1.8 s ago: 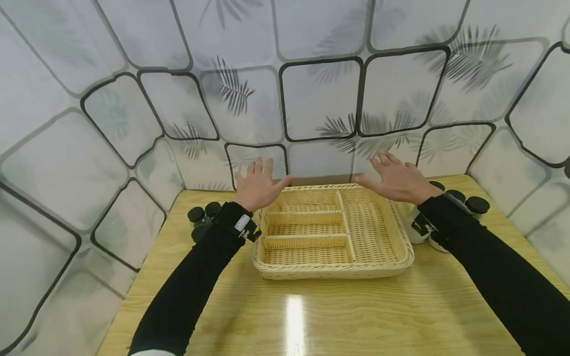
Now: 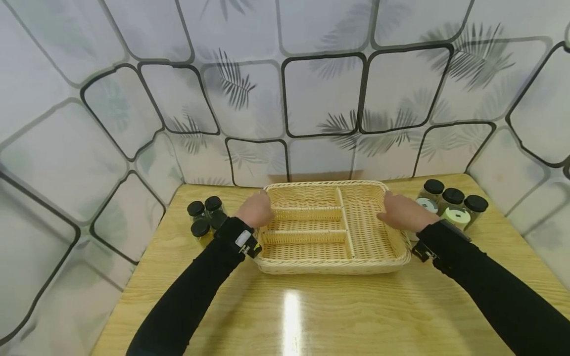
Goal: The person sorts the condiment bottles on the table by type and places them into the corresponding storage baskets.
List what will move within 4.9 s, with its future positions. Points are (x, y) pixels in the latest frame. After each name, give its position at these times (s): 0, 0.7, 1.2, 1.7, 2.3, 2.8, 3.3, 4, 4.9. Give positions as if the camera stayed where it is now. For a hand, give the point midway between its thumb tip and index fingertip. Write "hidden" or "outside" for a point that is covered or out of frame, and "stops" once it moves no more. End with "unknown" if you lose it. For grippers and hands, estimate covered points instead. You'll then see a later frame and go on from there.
wicker basket with dividers: (331, 227) (332, 228) (332, 230) (331, 235) (331, 243) (331, 250) (332, 257) stops
left hand: (267, 206) (263, 203) (262, 205) (260, 209) (262, 217) (259, 222) (260, 227) stops
right hand: (381, 205) (387, 207) (389, 210) (389, 214) (390, 222) (391, 228) (394, 234) (396, 235) (420, 182)

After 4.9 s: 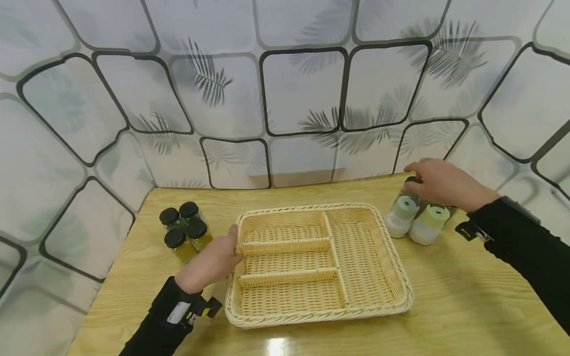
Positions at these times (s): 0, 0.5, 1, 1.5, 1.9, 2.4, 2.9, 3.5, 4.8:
black-lidded glass spice jar: (409, 188) (409, 188) (406, 188) (405, 188) (406, 189) (403, 190) (397, 184) (384, 177) (322, 198)
right hand: (403, 180) (406, 184) (406, 184) (407, 187) (407, 187) (405, 185) (398, 175) (383, 170) (320, 193)

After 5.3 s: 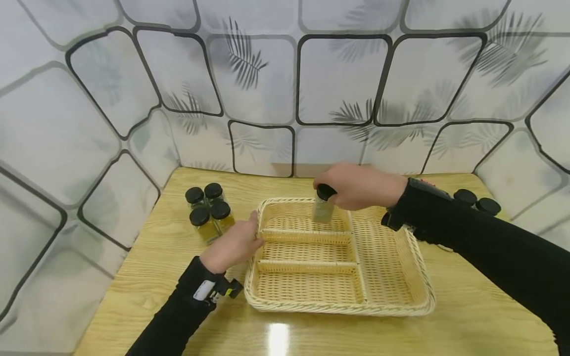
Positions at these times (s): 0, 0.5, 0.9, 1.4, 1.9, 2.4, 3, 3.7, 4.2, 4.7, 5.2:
black-lidded glass spice jar: (324, 204) (307, 211) (295, 214) (284, 215) stops
right hand: (322, 198) (304, 204) (292, 209) (281, 209) (276, 208) (274, 207) (277, 205) (323, 195) (369, 192) (402, 190) (425, 185)

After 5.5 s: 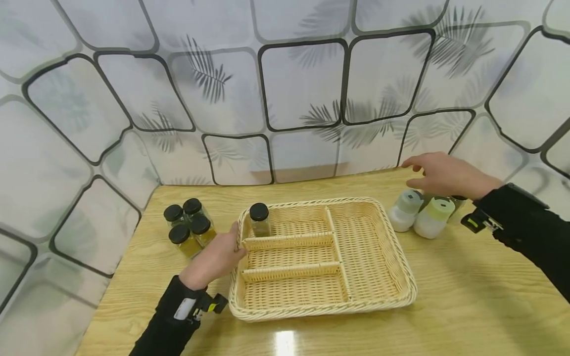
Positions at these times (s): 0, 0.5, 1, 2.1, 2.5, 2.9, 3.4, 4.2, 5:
black-lidded glass spice jar: (429, 190) (429, 190) (429, 190) (426, 190) (426, 189) (425, 187) (414, 177) (384, 168) (340, 186)
right hand: (403, 176) (418, 177) (426, 181) (427, 188) (426, 187) (425, 181) (414, 170) (386, 160) (343, 178)

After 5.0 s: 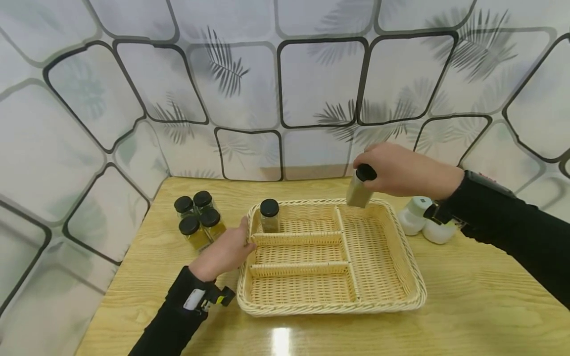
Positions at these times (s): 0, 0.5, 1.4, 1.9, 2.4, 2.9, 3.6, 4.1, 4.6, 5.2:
black-lidded glass spice jar: (361, 186) (329, 198) (309, 214) (304, 216) stops
right hand: (358, 179) (326, 192) (305, 209) (303, 213) (300, 214) (296, 218) (293, 218) (301, 213) (344, 197) (401, 187)

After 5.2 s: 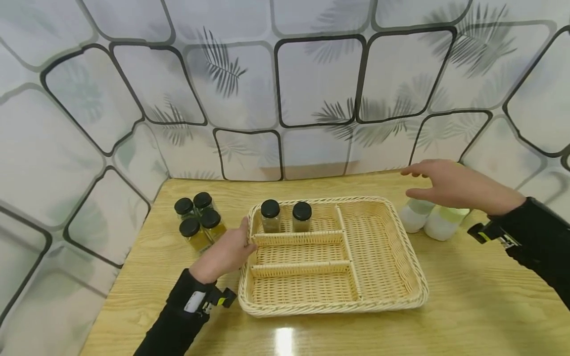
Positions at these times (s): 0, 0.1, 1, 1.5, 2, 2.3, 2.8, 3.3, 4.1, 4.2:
black-lidded glass spice jar: (471, 199) (471, 199) (471, 199) (471, 199) (471, 199) (472, 198) (472, 198) (473, 198) (476, 180) (474, 178)
right hand: (401, 184) (411, 183) (467, 181) (473, 185) (472, 192) (468, 194) (466, 195) (467, 196) (477, 171) (475, 168)

